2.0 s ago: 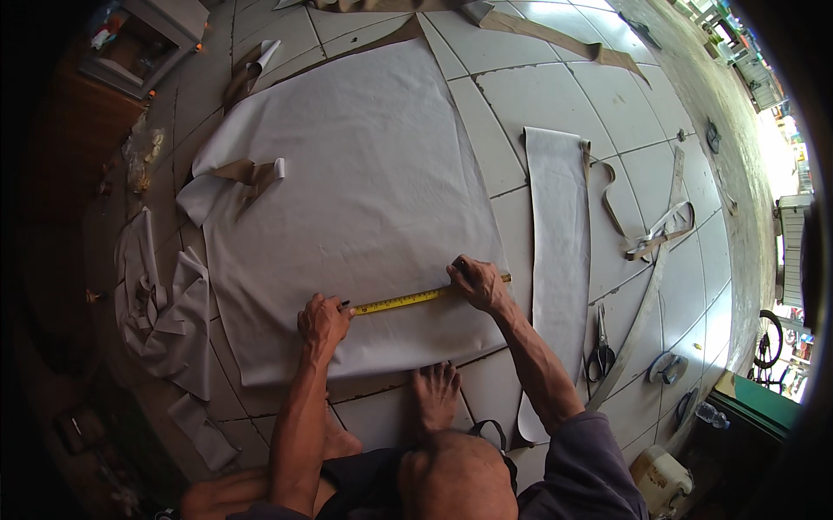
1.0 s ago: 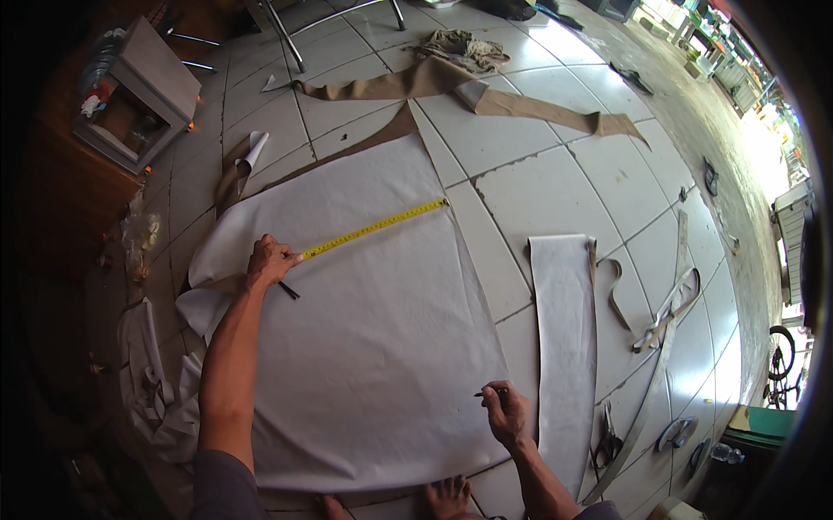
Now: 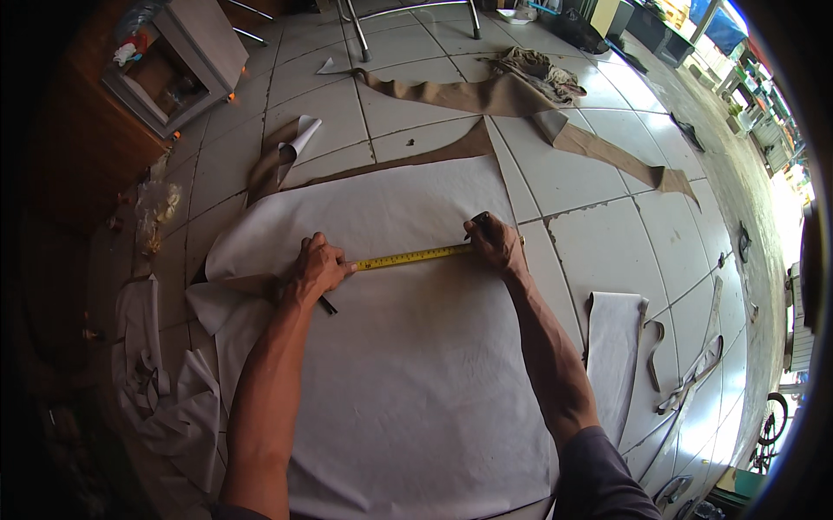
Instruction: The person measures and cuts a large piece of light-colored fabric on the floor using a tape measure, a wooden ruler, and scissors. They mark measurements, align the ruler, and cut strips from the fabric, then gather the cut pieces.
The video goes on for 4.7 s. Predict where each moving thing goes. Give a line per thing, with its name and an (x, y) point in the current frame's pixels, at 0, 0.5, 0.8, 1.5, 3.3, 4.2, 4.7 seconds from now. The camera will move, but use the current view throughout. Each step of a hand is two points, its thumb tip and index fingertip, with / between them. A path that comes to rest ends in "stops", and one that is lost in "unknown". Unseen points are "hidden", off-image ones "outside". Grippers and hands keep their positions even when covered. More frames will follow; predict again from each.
pink tape measure with yellow blade: (338, 269) (337, 269) (336, 269) (313, 368) (333, 458) stops
small black marker: (475, 226) (468, 227) (472, 225) hidden hidden hidden (491, 438)
long flat ruler: (694, 387) (694, 387) (694, 387) (694, 387) (667, 408) (581, 334) (459, 328)
thin curled fabric strip: (686, 377) (686, 377) (686, 377) (686, 377) (706, 335) (679, 294) (679, 294)
left hand: (354, 271)/(340, 265) (353, 268)/(337, 266) (354, 273)/(340, 268) (315, 341)/(307, 347) (397, 407)/(389, 386) (402, 402)/(395, 382) (437, 361)/(426, 329)
right hand: (483, 221)/(482, 215) (483, 222)/(481, 215) (484, 224)/(482, 216) (639, 448)/(655, 449) (601, 512)/(622, 501) (518, 496)/(555, 480) (452, 452)/(483, 437)

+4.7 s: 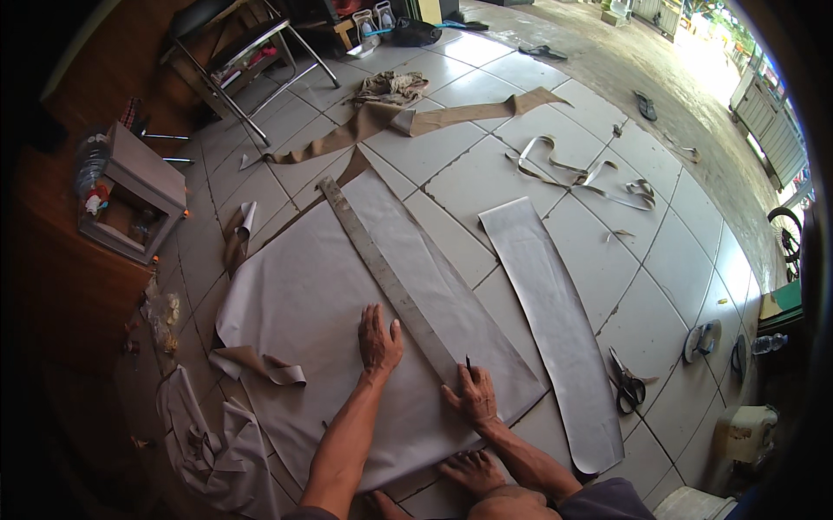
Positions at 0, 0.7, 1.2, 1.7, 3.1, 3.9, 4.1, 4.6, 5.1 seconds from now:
small black marker: (469, 364) (505, 414) (498, 417) (505, 409) (382, 249) (501, 396) (480, 377) (455, 350) (474, 372)
long flat ruler: (393, 289) (407, 307) (401, 300) (405, 301) (373, 268) (415, 319) (416, 321) (408, 315) (407, 321)
left hand: (396, 322)/(377, 303) (408, 312)/(388, 289) unknown
right hand: (444, 390)/(460, 365) (483, 441)/(499, 415) (482, 438)/(496, 415) (490, 433)/(497, 411) (392, 249)/(389, 248) (489, 389)/(489, 381) (473, 373)/(472, 366) (451, 348)/(449, 340) (487, 402)/(482, 393)

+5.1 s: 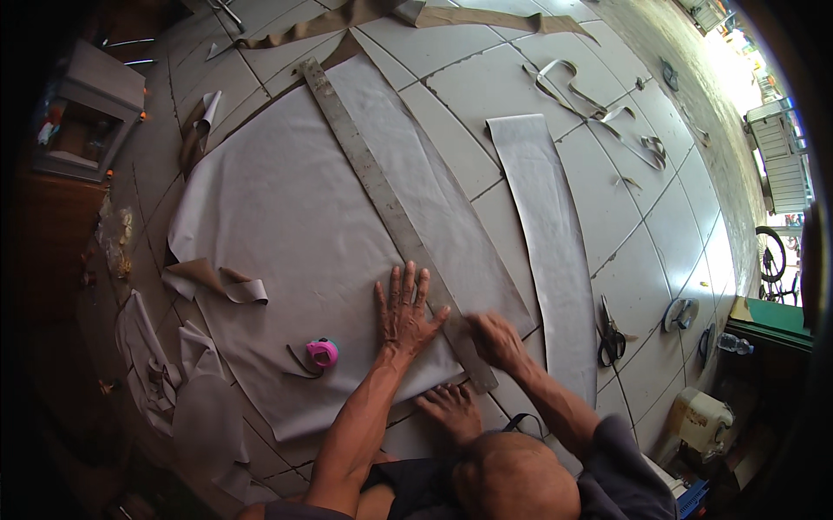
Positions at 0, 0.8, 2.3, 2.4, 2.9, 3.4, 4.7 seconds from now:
small black marker: (463, 297) (487, 334) (631, 285) stops
long flat ruler: (401, 231) (397, 212) (450, 198) stops
black-handled scissors: (609, 334) (609, 334) (604, 340) (610, 345) (514, 407) (501, 393) (495, 381)
left hand: (445, 310)/(424, 270) (426, 326)/(411, 296) (464, 368)/(468, 354) (465, 371)/(471, 357) (471, 369)/(474, 361) stops
right hand: (472, 331)/(468, 321) (466, 357)/(479, 334) (595, 365)/(606, 359) (597, 364)/(604, 367) (506, 417)/(521, 412) (495, 406)/(507, 403) (491, 396)/(504, 392)

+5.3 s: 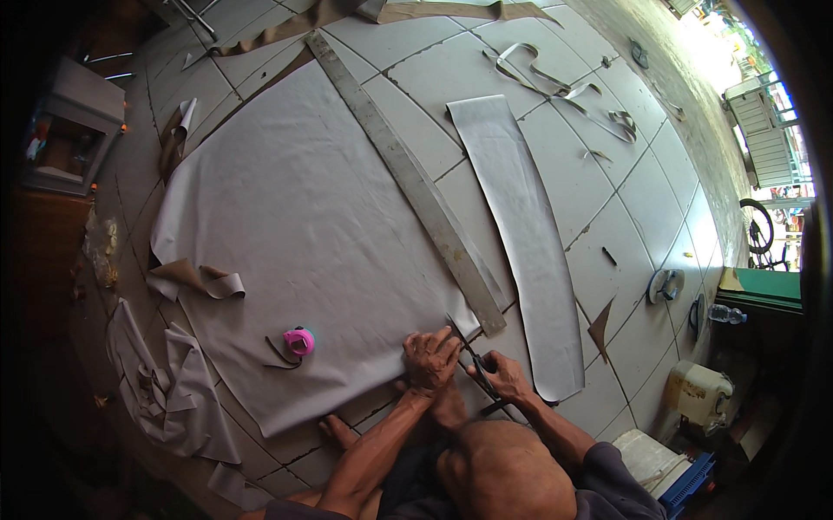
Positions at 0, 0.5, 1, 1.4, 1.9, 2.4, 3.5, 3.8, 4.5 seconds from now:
black-handled scissors: (472, 354) (468, 344) (468, 338) (466, 333) (458, 320) (454, 312) (442, 292) (437, 287) (425, 271)
right hand: (468, 369)/(485, 366) (464, 360)/(481, 360) (463, 350)/(479, 351) (458, 343)/(475, 345) (453, 328)/(469, 335) (446, 319)/(463, 326) (432, 300)/(451, 309) (426, 292)/(445, 304) (413, 271)/(433, 283)

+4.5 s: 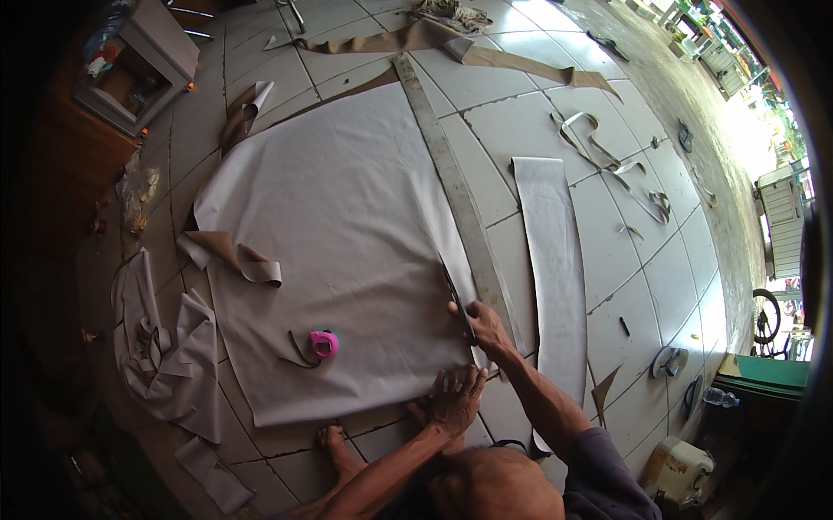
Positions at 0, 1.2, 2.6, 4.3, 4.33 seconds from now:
black-handled scissors: (459, 307) (447, 264) (434, 223) (423, 182) (421, 178)
right hand: (450, 304)/(462, 320) (436, 267)/(452, 284) (426, 220)/(438, 239) (419, 179)/(425, 194) (418, 177)/(424, 192)

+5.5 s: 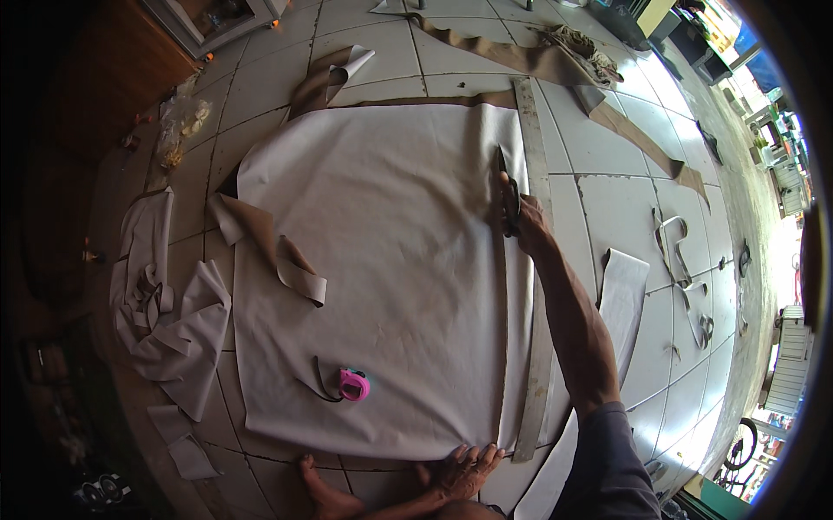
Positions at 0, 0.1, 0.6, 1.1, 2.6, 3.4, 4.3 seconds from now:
black-handled scissors: (508, 192) (509, 184) (506, 173) (505, 167) (492, 145) (488, 130) (486, 120)
left hand: (484, 469)/(501, 452) (484, 469)/(501, 452) (483, 469)/(500, 452) (333, 326)/(320, 303) (289, 332)/(271, 314) stops
right hand: (506, 178)/(506, 202) (508, 175)/(505, 200) (508, 161)/(504, 187) (504, 154)/(503, 183) (488, 131)/(492, 162) (488, 119)/(492, 146) (483, 113)/(486, 132)

